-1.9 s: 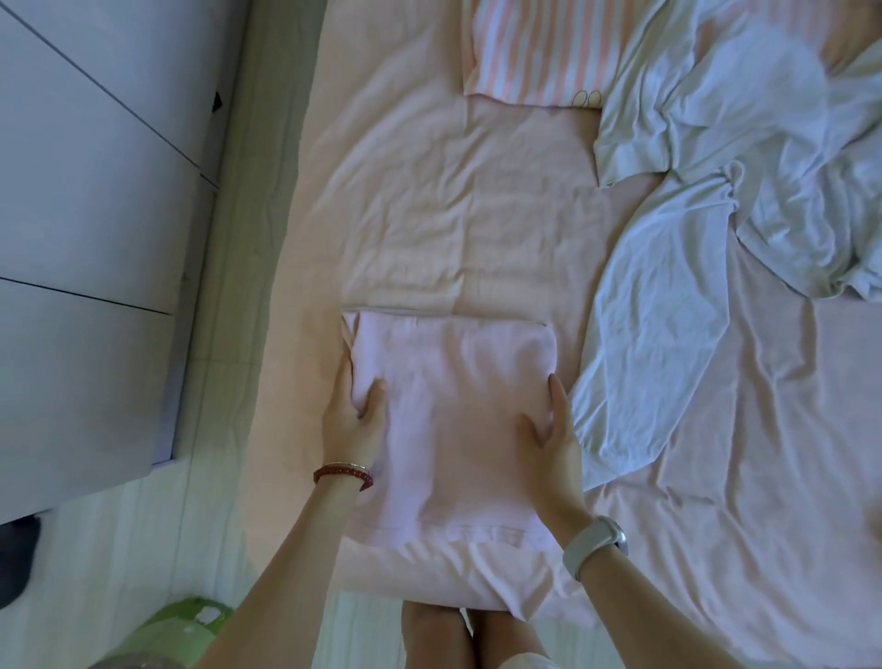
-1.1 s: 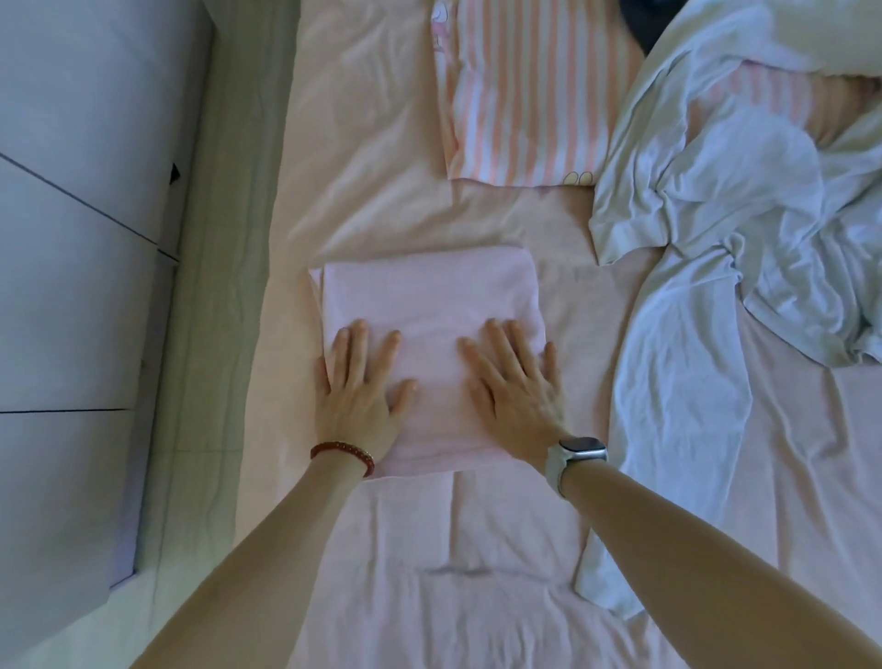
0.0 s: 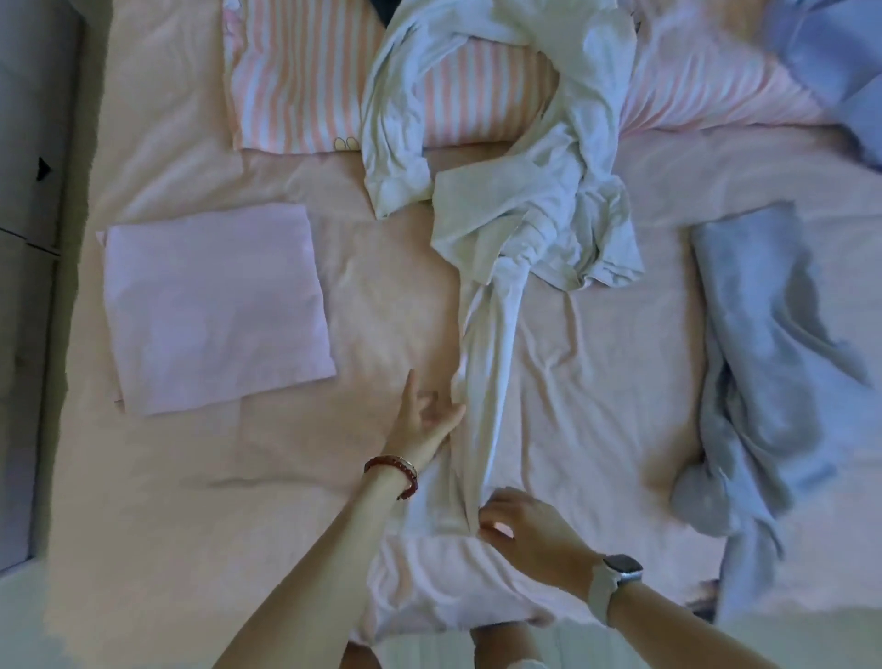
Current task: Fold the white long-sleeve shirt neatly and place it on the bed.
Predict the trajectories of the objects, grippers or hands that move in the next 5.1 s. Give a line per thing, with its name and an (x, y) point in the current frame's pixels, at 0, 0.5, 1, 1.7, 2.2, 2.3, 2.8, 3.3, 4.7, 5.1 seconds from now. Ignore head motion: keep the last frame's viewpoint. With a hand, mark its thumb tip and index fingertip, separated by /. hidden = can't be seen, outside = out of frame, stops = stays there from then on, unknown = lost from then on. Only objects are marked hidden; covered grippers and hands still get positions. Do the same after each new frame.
white long-sleeve shirt: (524, 228) (514, 242) (489, 299) (491, 312) (512, 313) (561, 298) (855, 101) (788, 87) (582, 413) (553, 398)
left hand: (464, 403)/(414, 368) (414, 438)/(410, 419) (467, 352)/(424, 295) (492, 345)/(497, 352) unknown
right hand: (479, 518)/(477, 523) (485, 363)/(493, 354) (542, 424)/(546, 396) (523, 376)/(517, 355) outside outside unknown

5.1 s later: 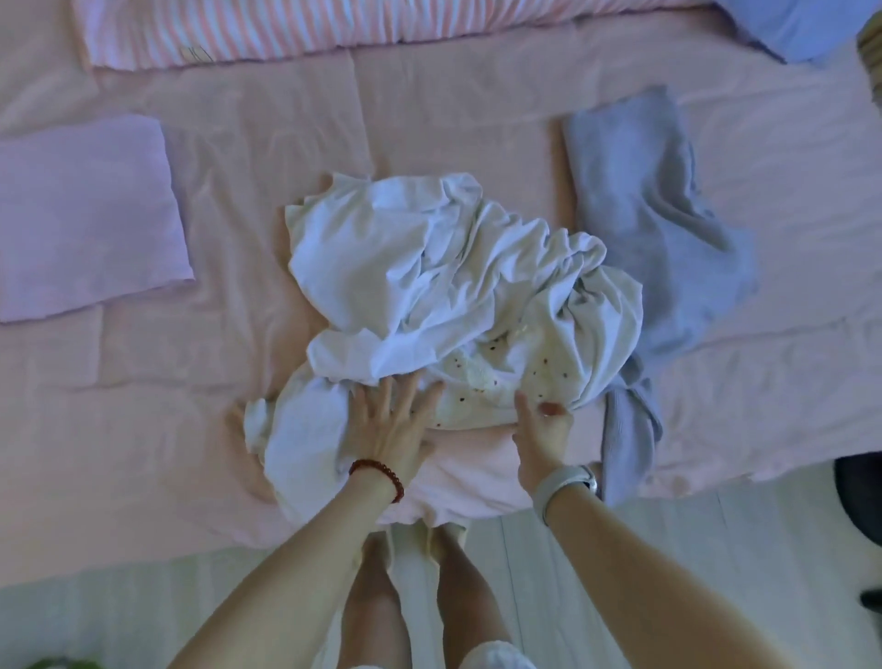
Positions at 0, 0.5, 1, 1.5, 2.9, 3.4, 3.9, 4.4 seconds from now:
white long-sleeve shirt: (448, 310) (395, 328) (381, 342) (384, 362) hidden hidden hidden hidden
left hand: (422, 438)/(424, 391) (288, 309)/(295, 291) (385, 424)/(395, 373) (317, 359)/(329, 355) unknown
right hand: (517, 393)/(527, 400) (439, 374)/(400, 326) (499, 432)/(460, 377) (514, 455)/(526, 452) unknown

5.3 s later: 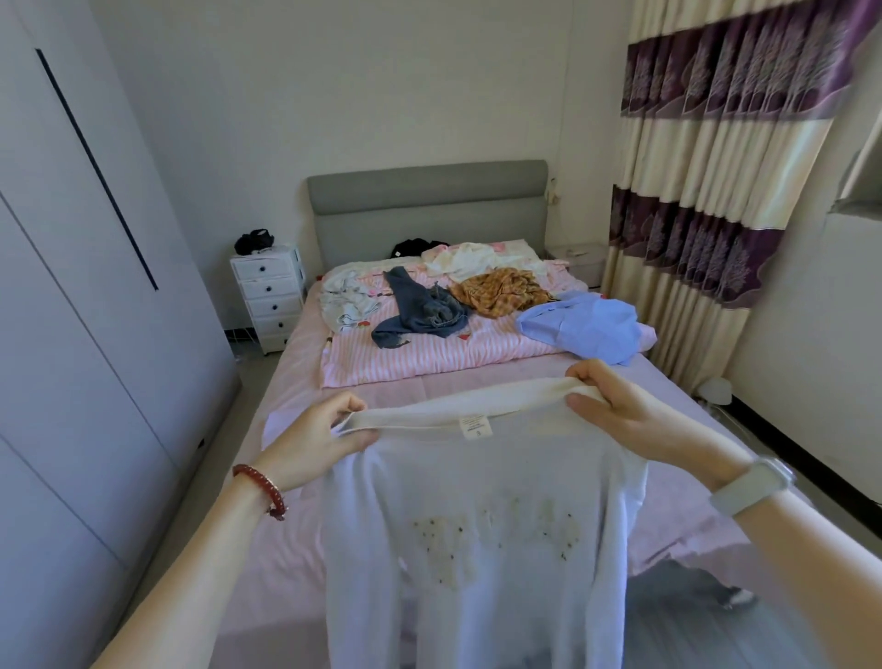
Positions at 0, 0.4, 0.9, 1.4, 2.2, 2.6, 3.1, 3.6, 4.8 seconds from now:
white long-sleeve shirt: (482, 579) (518, 632) (471, 589) (428, 422) (429, 495) (429, 495) (412, 490) (418, 489) (425, 451)
left hand: (377, 429)/(369, 424) (386, 439)/(385, 442) (346, 416)/(337, 446) (360, 299)/(350, 310) (416, 458)/(414, 447) (414, 406)/(414, 403) (377, 383)/(371, 386) (388, 392)/(378, 384) (533, 408)/(534, 400)
right hand: (563, 394)/(563, 390) (626, 441)/(627, 420) (587, 426)/(592, 422) (468, 290)/(476, 292) (504, 441)/(509, 433) (480, 398)/(481, 394) (449, 374)/(452, 378) (455, 387)/(462, 381) (566, 429)/(566, 431)

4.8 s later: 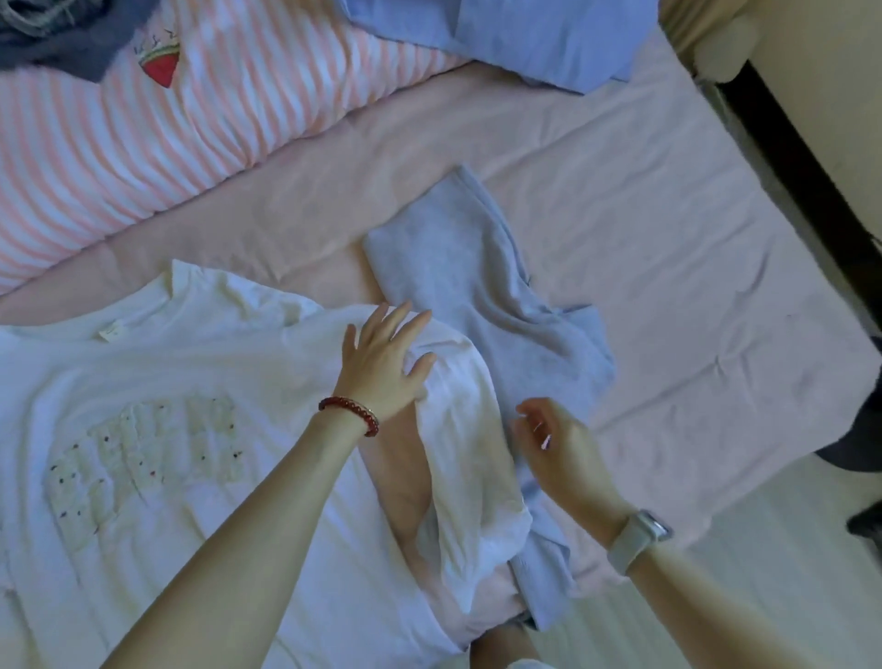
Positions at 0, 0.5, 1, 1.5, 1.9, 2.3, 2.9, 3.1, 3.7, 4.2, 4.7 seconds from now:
white long-sleeve shirt: (193, 531) (258, 520) (201, 422) (209, 479) (172, 566) (230, 514) (211, 519) (211, 519) (213, 508) (232, 567) (228, 555)
left hand: (427, 349)/(425, 306) (457, 323)/(457, 328) (479, 305)/(467, 271) (457, 288)/(452, 266) (30, 463)/(92, 450) (61, 534)/(58, 552) (82, 655)/(81, 648) outside outside outside outside
right hand: (518, 417)/(516, 416) (623, 379)/(627, 383) (664, 348)/(655, 367) (718, 287)/(715, 289) (79, 466)/(76, 412) (251, 500)/(249, 464) (348, 578)/(354, 534) (405, 635)/(421, 606) (456, 633)/(457, 632) (540, 647)/(541, 636) outside/(390, 651)

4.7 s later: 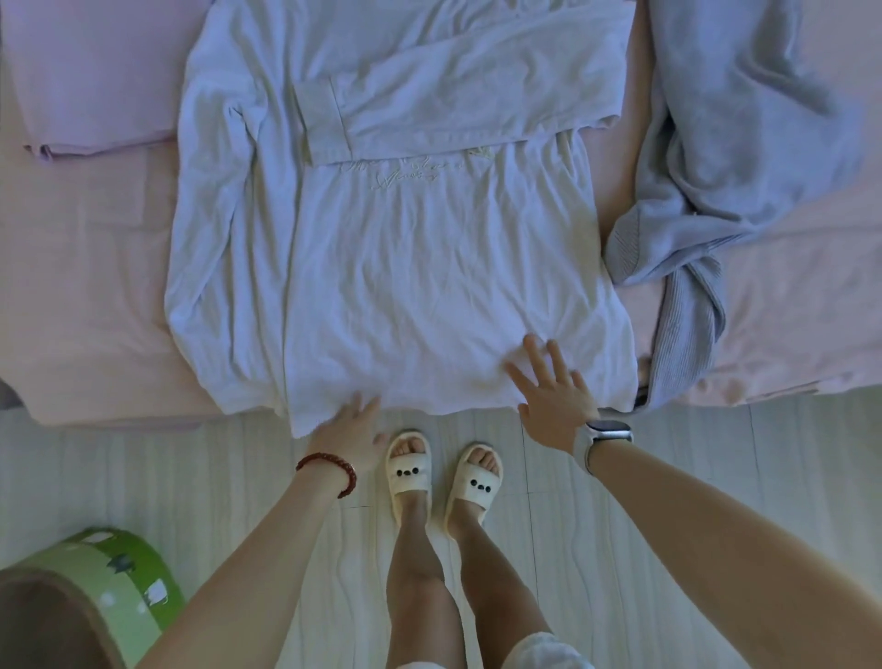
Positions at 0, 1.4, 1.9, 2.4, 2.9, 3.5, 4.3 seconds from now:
white long-sleeve shirt: (420, 193) (327, 131) (374, 146) (370, 145) (357, 131) (371, 141) (385, 142)
left hand: (380, 428)/(375, 394) (59, 262)/(63, 256) (105, 249)/(99, 257) (6, 181)/(12, 189) (56, 189)/(105, 223) (88, 203)/(57, 193) (81, 188)/(73, 175)
right hand: (521, 398)/(508, 357) (136, 202)/(156, 207) (135, 233)/(123, 245) (158, 224)/(169, 230) (62, 231)/(47, 221) (114, 182)/(104, 186) (159, 177)/(161, 195)

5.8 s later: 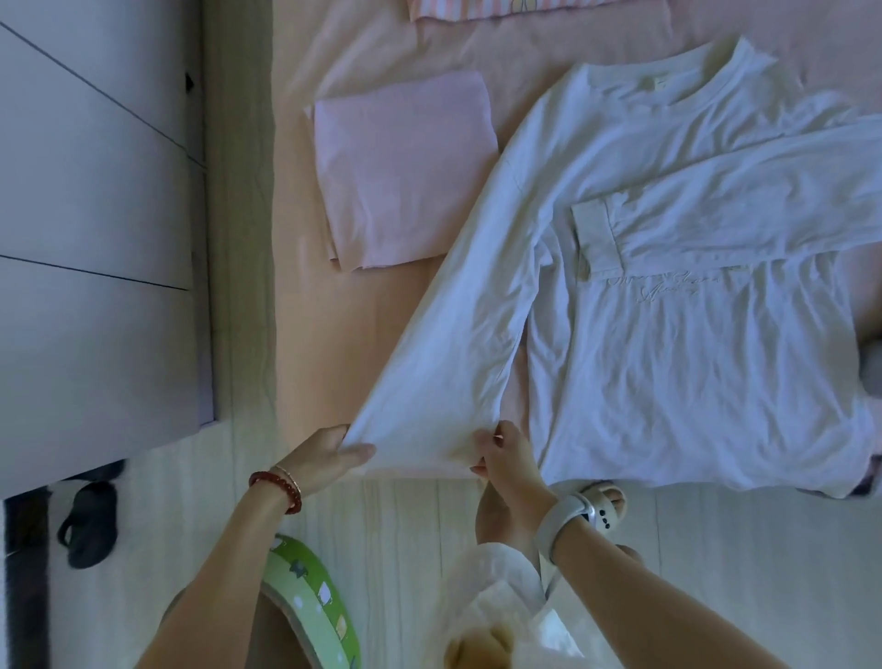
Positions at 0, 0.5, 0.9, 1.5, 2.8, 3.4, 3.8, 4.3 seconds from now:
white long-sleeve shirt: (682, 283) (672, 287) (702, 286) (725, 307) (707, 260) (693, 258) (685, 263) (679, 260)
left hand: (373, 445)/(366, 458) (365, 390)/(373, 402) (493, 299)/(545, 339) (607, 276)/(581, 268) (565, 257)/(564, 254) (511, 271)/(525, 258) (554, 180)/(541, 175) (522, 164)/(517, 151)
right hand: (478, 429)/(475, 435) (427, 443)/(418, 431) (537, 390)/(541, 403) outside (624, 296)/(612, 255) (572, 279)/(569, 261) (717, 194)/(715, 161) (792, 174)/(795, 143)

